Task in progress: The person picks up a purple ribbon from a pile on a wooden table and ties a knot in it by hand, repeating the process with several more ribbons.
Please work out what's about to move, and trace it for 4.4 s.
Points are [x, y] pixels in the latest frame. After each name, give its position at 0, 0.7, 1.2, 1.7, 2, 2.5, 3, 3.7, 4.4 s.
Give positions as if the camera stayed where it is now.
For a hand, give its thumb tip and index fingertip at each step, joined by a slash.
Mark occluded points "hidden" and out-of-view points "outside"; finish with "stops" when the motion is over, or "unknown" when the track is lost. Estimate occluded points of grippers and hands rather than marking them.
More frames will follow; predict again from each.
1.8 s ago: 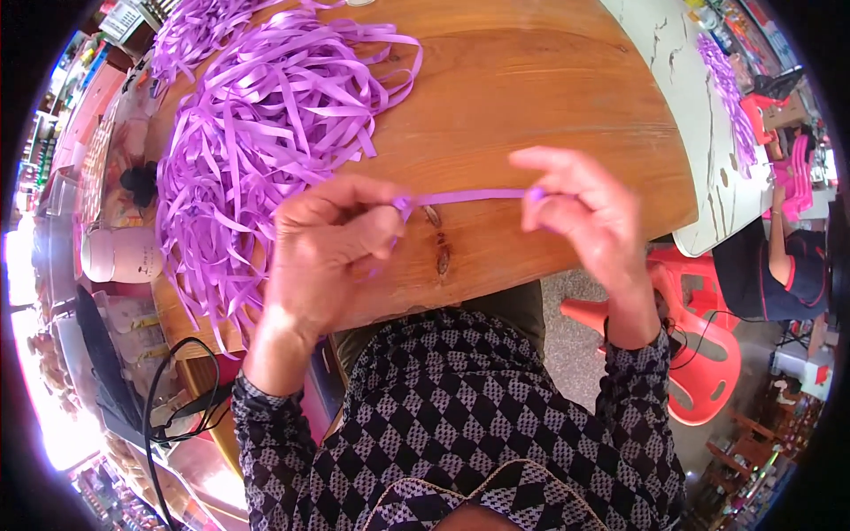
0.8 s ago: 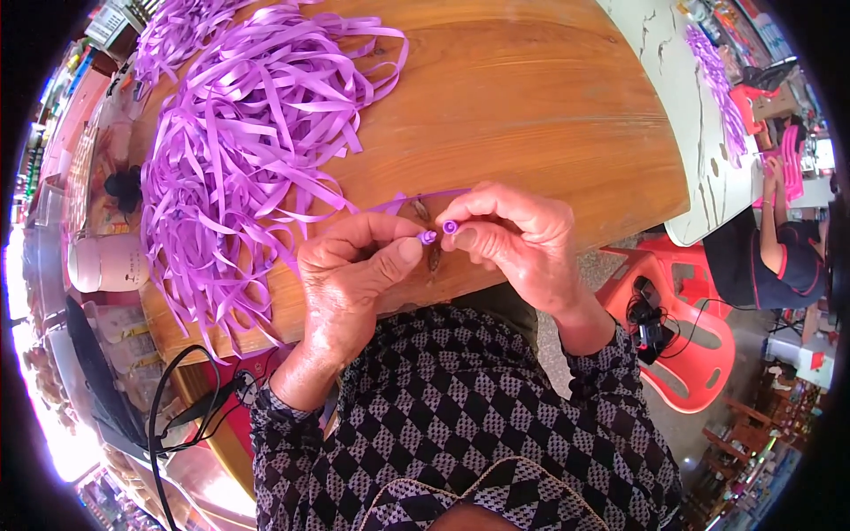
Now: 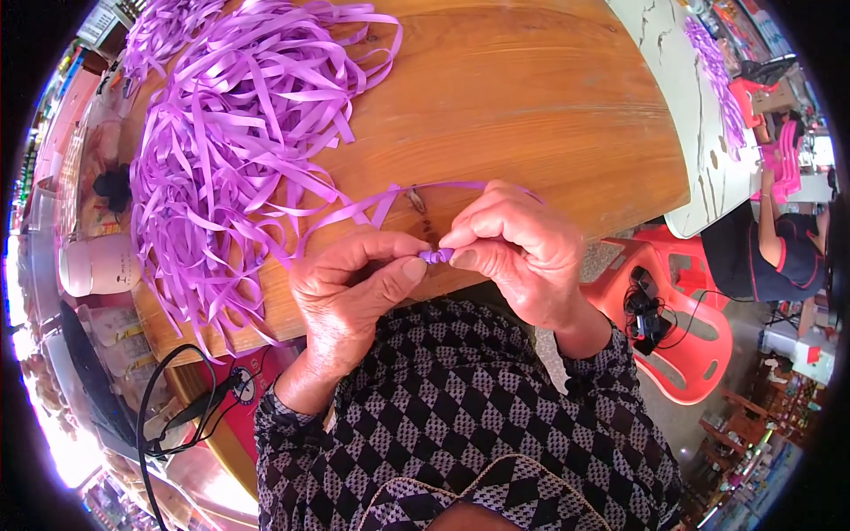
purple ribbon: [436, 255] [426, 247] [424, 249] [427, 254] [429, 226] [445, 218] [488, 45] outside outside
purple ribbon: [348, 211] [348, 211] [348, 211] [348, 211] [348, 211] [348, 211] [348, 211] [375, 212] [445, 192]
left hand: [416, 261]/[415, 244] [423, 253]/[420, 234] [423, 258]/[411, 247] [426, 259]/[419, 247] [416, 243]/[422, 220] [415, 231]/[431, 195] [373, 226]/[352, 179] [376, 242]/[365, 226] [385, 239]/[393, 236]
right hand: [445, 257]/[456, 241] [437, 254]/[450, 234] [435, 254]/[448, 235] [440, 251]/[445, 244] [446, 232]/[446, 212] [442, 229]/[446, 217] outside [434, 59]/[418, 49] [566, 147]/[552, 156]

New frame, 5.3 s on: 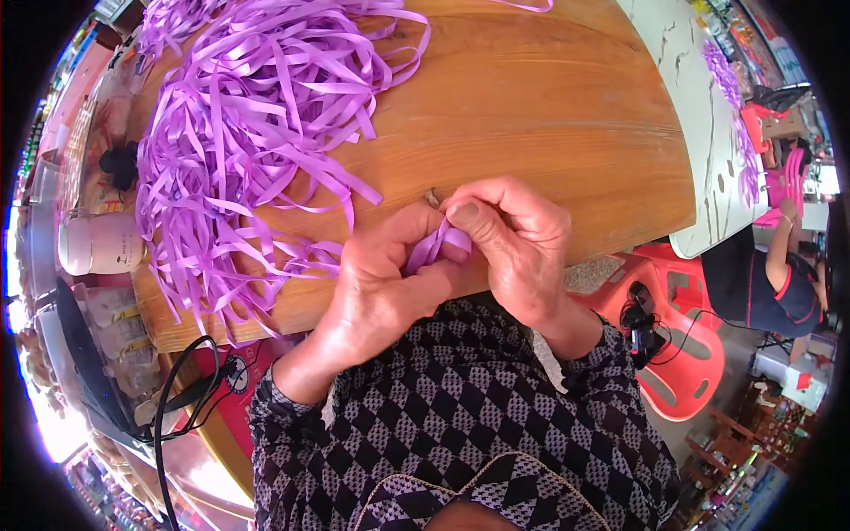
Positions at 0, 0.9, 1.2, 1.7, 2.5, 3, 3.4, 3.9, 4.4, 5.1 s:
purple ribbon: [438, 244] [424, 243] [421, 233] [402, 248] [417, 245] [428, 244] [434, 245] [437, 244] [440, 253] [448, 251]
left hand: [459, 269]/[459, 260] [420, 236]/[425, 243] [418, 223]/[423, 231] [333, 173]/[359, 163] [435, 267]/[427, 210] [425, 254]/[427, 245] [425, 250]/[426, 239] [429, 256]/[432, 240] [430, 260]/[434, 247] [441, 260]/[443, 252]
right hand: [451, 211]/[448, 209] [447, 243]/[446, 217] [449, 250]/[447, 237] [454, 260]/[463, 258] [455, 250]/[459, 255] [466, 249]/[464, 250] [455, 246]/[454, 241] [454, 245]/[458, 238] [453, 250]/[455, 241] [472, 240]/[466, 238]

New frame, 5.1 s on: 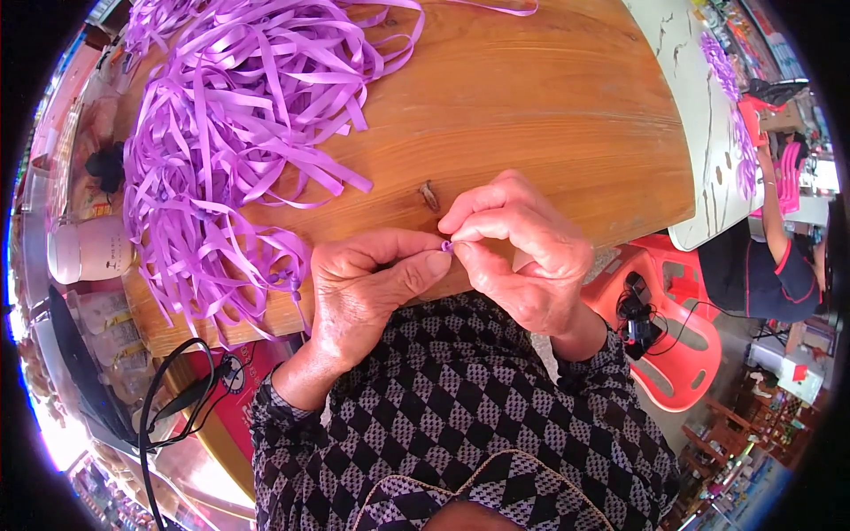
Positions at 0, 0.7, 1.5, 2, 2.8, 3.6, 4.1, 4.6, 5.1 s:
purple ribbon: [445, 247] [452, 257] [446, 263] [450, 253] [457, 251] [461, 275] [448, 273] [476, 317] [345, 240]
left hand: [437, 256]/[439, 247] [439, 260]/[440, 257] [439, 261]/[442, 257] [440, 252]/[438, 253] [443, 259]/[446, 251] [445, 263]/[446, 267] [426, 264]/[424, 267] [459, 312]/[453, 307] [39, 199]/[47, 160]
right hand: [469, 235]/[464, 233] [448, 278]/[442, 234] [454, 260]/[455, 249] [468, 247]/[471, 240] [488, 248]/[484, 239] [465, 277]/[474, 267] [469, 294]/[483, 246] [484, 329]/[498, 311] [457, 234]/[441, 192]

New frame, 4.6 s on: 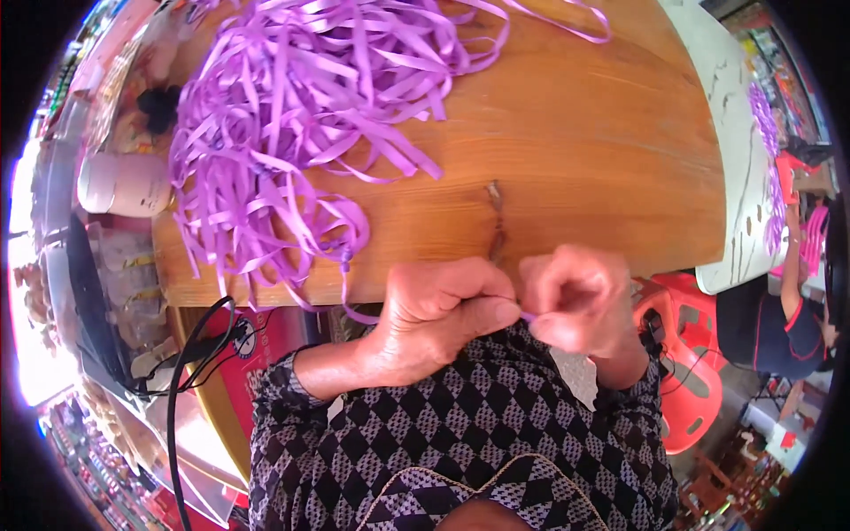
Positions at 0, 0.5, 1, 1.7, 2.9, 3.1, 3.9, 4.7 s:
purple ribbon: [526, 316] [447, 210] [470, 127] [506, 179] [467, 165] [483, 225] [491, 238] [498, 246]
left hand: [512, 308]/[505, 303] [103, 82]/[129, 40] [169, 85]/[165, 78] [431, 179]/[460, 169] [473, 232]/[509, 157] [495, 270]/[514, 196] [497, 242]/[496, 195] [486, 223]/[487, 235]
right hand: [531, 329]/[548, 313] [525, 233]/[515, 191] [631, 162]/[625, 169] [575, 215]/[573, 210] [537, 245]/[529, 232] [537, 266]/[534, 244] [530, 216]/[516, 215] [525, 268]/[519, 250]

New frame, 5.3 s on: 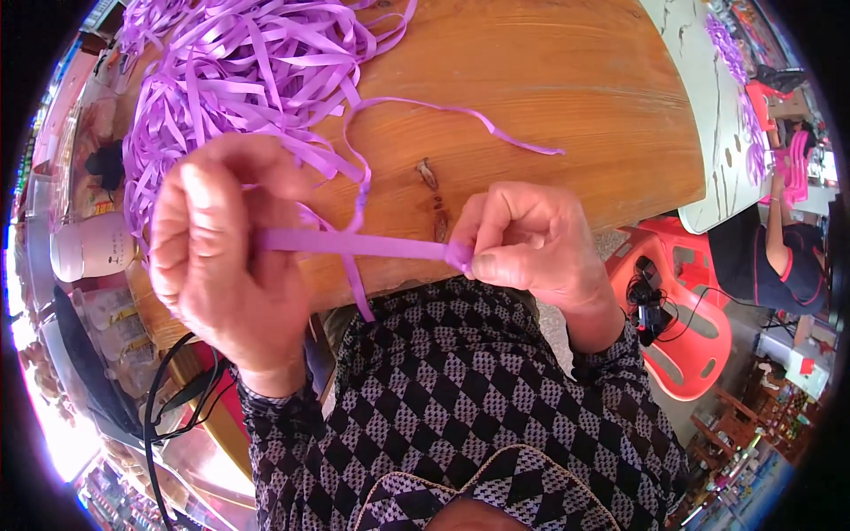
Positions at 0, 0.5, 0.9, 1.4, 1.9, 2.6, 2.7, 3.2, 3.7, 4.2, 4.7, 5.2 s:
purple ribbon: [365, 244] [430, 232] [443, 234] [444, 229] [448, 231] [461, 223] [464, 221] [465, 238] [477, 246] [484, 257] [461, 259] [469, 244]
left hand: [185, 166]/[261, 161] [429, 235]/[441, 183] [441, 250]/[433, 234] [433, 239]/[434, 229] [440, 235]/[441, 222] [448, 237]/[452, 223] [454, 231]/[454, 218] [450, 249]/[451, 242] [463, 253]/[470, 242] [470, 255]/[467, 257] [455, 257]/[446, 232] [463, 246]/[460, 249]
right hand: [477, 266]/[490, 261] [462, 242]/[463, 241] [468, 237]/[470, 233] [475, 226]/[472, 225] [472, 227]/[471, 221] [478, 230]/[483, 218] [481, 227]/[485, 216] [492, 236]/[494, 230] [500, 243]/[507, 240] [472, 281]/[474, 243] [469, 260]/[477, 245] [472, 257]/[469, 221]

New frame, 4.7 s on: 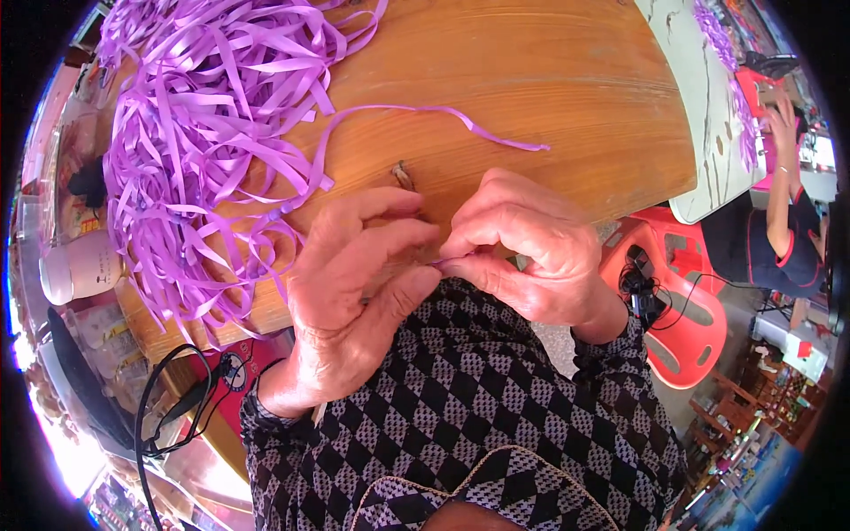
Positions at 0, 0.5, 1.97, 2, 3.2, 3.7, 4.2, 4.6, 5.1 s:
purple ribbon: [441, 263] [449, 247] [459, 244] [458, 244] [455, 248] [439, 277] [431, 275] [463, 304] [418, 198]
left hand: [435, 262]/[426, 235] [443, 250]/[441, 251] [445, 254]/[443, 245] [444, 255]/[442, 246] [436, 258]/[433, 253] [408, 285]/[397, 280] [430, 287]/[423, 281] [454, 320]/[446, 312] [332, 251]/[323, 233]
right hand: [450, 263]/[457, 248] [453, 260]/[447, 224] [478, 232]/[476, 231] [478, 233]/[476, 232] [463, 253]/[450, 233] [561, 208]/[553, 204] [460, 270]/[441, 258] [494, 287]/[484, 277] [681, 133]/[671, 117]

